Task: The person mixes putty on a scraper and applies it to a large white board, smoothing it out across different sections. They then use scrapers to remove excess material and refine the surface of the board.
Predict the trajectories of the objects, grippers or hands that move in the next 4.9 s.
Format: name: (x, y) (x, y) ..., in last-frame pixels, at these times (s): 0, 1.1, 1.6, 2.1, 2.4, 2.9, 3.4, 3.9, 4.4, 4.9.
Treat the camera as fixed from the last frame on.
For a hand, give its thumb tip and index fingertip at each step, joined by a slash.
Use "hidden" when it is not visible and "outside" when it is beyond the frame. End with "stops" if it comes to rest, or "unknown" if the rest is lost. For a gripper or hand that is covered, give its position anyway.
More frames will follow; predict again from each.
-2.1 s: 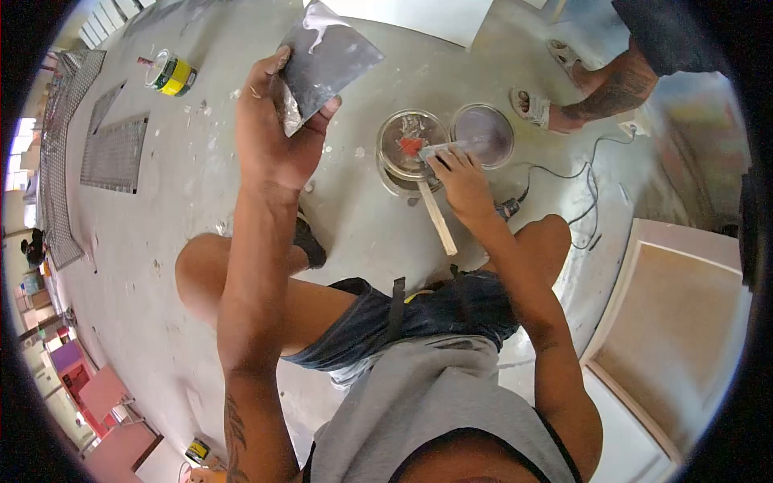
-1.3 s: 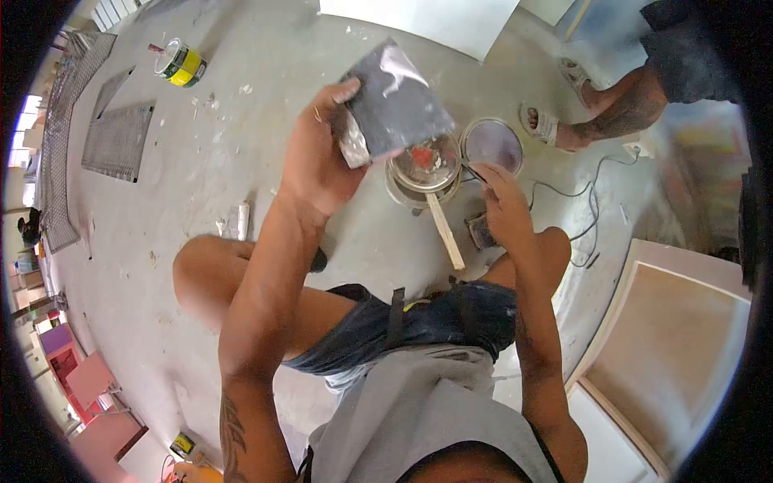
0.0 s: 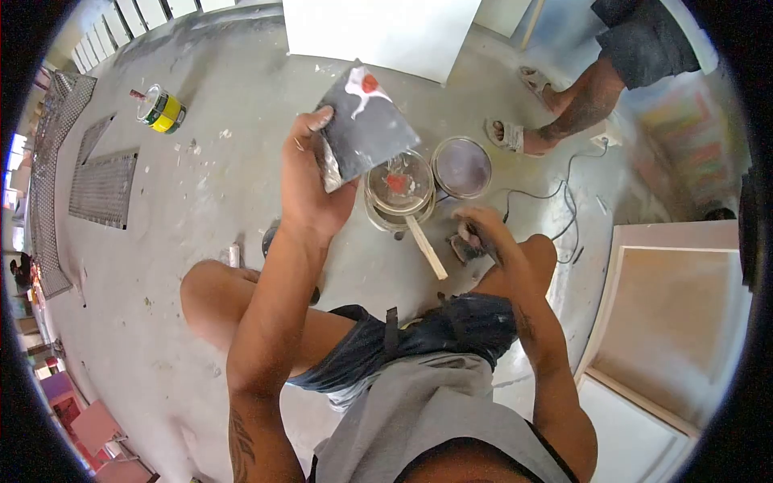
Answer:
metal scraper with wrapped grip: (365, 126) (402, 148) (399, 130) (405, 180) hidden hidden hidden hidden hidden hidden
dark metal scraper: (481, 239) (485, 219) (478, 226) (557, 276) hidden hidden hidden hidden hidden hidden
left hand: (322, 107)/(347, 101) (372, 127)/(389, 122) (373, 108)/(385, 109) (333, 126)/(370, 141) unknown
right hand: (463, 214)/(456, 222) (481, 198)/(479, 203) (480, 198)/(476, 207) (573, 271)/(553, 270) unknown

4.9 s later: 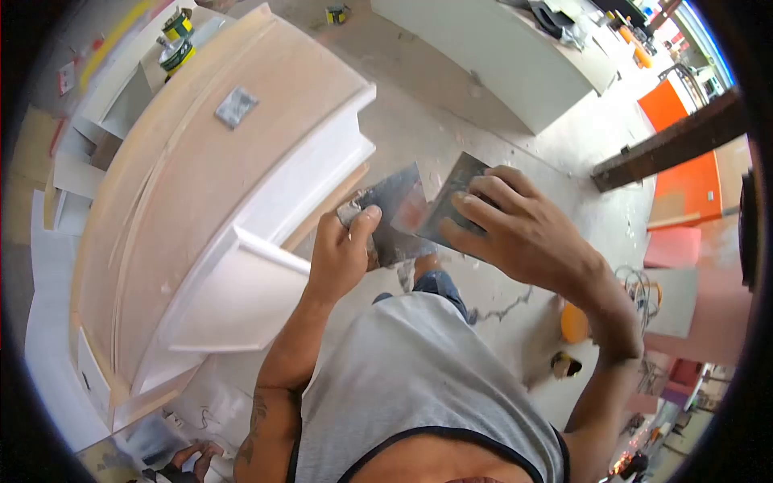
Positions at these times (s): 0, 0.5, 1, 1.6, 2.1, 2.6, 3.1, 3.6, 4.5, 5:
metal scraper with wrapped grip: (391, 217) outside outside outside outside outside outside outside outside (123, 20)
dark metal scraper: (459, 202) outside outside outside outside outside outside outside outside (129, 15)
left hand: (375, 213)/(383, 212) outside outside outside outside outside outside outside outside (122, 21)/(123, 22)
right hand: (477, 241)/(460, 229) outside outside outside outside outside outside outside outside (128, 13)/(128, 15)

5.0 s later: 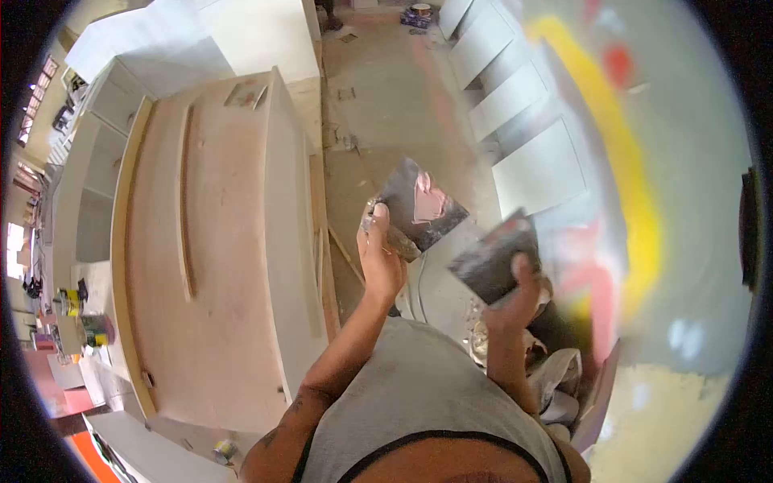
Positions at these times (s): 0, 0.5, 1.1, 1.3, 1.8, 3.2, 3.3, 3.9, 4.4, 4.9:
metal scraper with wrapped grip: (417, 209) (372, 52) outside outside outside outside outside outside stops
dark metal scraper: (496, 257) (427, 7) outside outside outside outside outside outside stops
left hand: (376, 205)/(393, 200) (372, 56)/(373, 58) outside outside outside outside outside outside stops
right hand: (519, 254)/(517, 241) outside outside outside outside outside outside outside stops

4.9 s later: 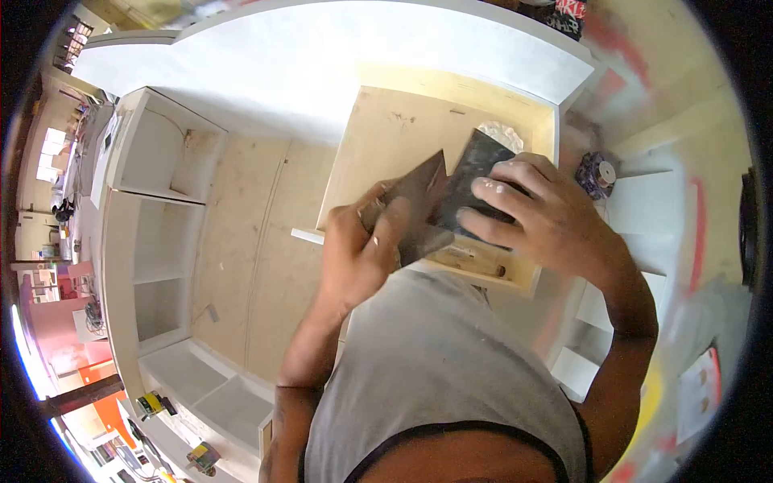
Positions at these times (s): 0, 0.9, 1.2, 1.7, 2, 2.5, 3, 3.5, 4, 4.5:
metal scraper with wrapped grip: (408, 211) (428, 182) (453, 252) (387, 220) (392, 236) (320, 184) (214, 110) (228, 141) (255, 176) (264, 170)
dark metal scraper: (475, 185) (494, 200) (566, 164) (471, 232) (445, 157) (389, 187) (243, 107) (326, 80) (409, 25) (405, 27)
left hand: (396, 209)/(402, 205) (410, 198)/(406, 184) (450, 271)/(460, 241) (362, 212)/(386, 192) (370, 227)/(373, 207) (298, 180)/(308, 170) (213, 122)/(223, 98) (234, 149)/(240, 130) (255, 184)/(260, 166) (264, 180)/(269, 161)
right hand: (499, 230)/(479, 220) (511, 199)/(516, 177) (606, 166)/(580, 134) (437, 258)/(453, 225) (450, 179)/(458, 152) (379, 171)/(382, 155) (242, 107)/(263, 91) (325, 81)/(343, 68) (405, 41)/(404, 14) (407, 43)/(404, 18)

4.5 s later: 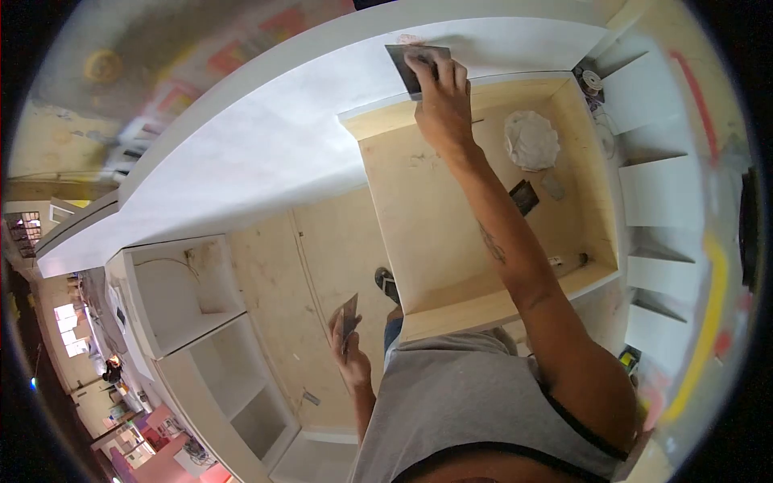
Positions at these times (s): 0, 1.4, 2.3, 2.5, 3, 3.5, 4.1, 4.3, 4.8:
metal scraper with wrapped grip: (347, 324) (482, 264) (539, 208) (554, 198) (525, 202) (538, 200) (471, 341) (376, 374) (221, 405)
dark metal scraper: (417, 69) (532, 289) (616, 152) (630, 68) (616, 43) (615, 54) (495, 276) (448, 376) (250, 385)
left hand: (354, 333)/(346, 311) (477, 257)/(481, 234) (531, 218)/(561, 211) (548, 203)/(562, 189) (522, 206)/(532, 190) (532, 210)/(547, 189) (436, 332)/(457, 309) (349, 375)/(366, 349) (205, 405)/(212, 392)
right hand: (428, 89)/(411, 57) (550, 280)/(527, 258) (619, 161)/(607, 149) (629, 86)/(634, 67) (621, 64)/(623, 39) (624, 72)/(620, 44) (495, 302)/(491, 287) (412, 379)/(398, 360) (238, 373)/(240, 378)

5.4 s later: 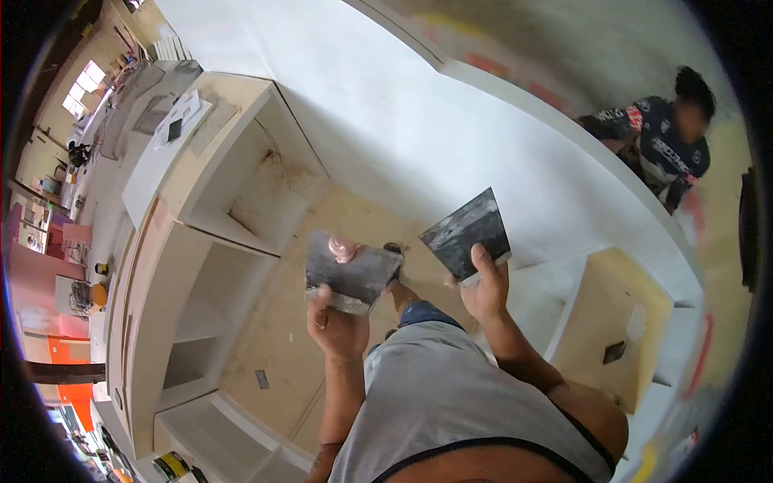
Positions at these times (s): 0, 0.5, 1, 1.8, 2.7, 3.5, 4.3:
metal scraper with wrapped grip: (347, 273) (342, 106) (321, 101) (275, 117) (288, 110) (292, 114) (276, 128)
dark metal scraper: (467, 237) (381, 105) (402, 81) (387, 71) (316, 125) (395, 89) (407, 77)
left hand: (326, 285)/(334, 255) (345, 128)/(353, 99) (315, 114)/(326, 93) (267, 122)/(282, 114) (288, 92)/(299, 103) (285, 123)/(297, 118) (271, 136)/(289, 127)
right hand: (477, 248)/(467, 235) (393, 101)/(375, 101) (393, 86)/(404, 76) (381, 88)/(390, 62) (307, 132)/(318, 117) (382, 99)/(401, 86) (397, 89)/(410, 68)

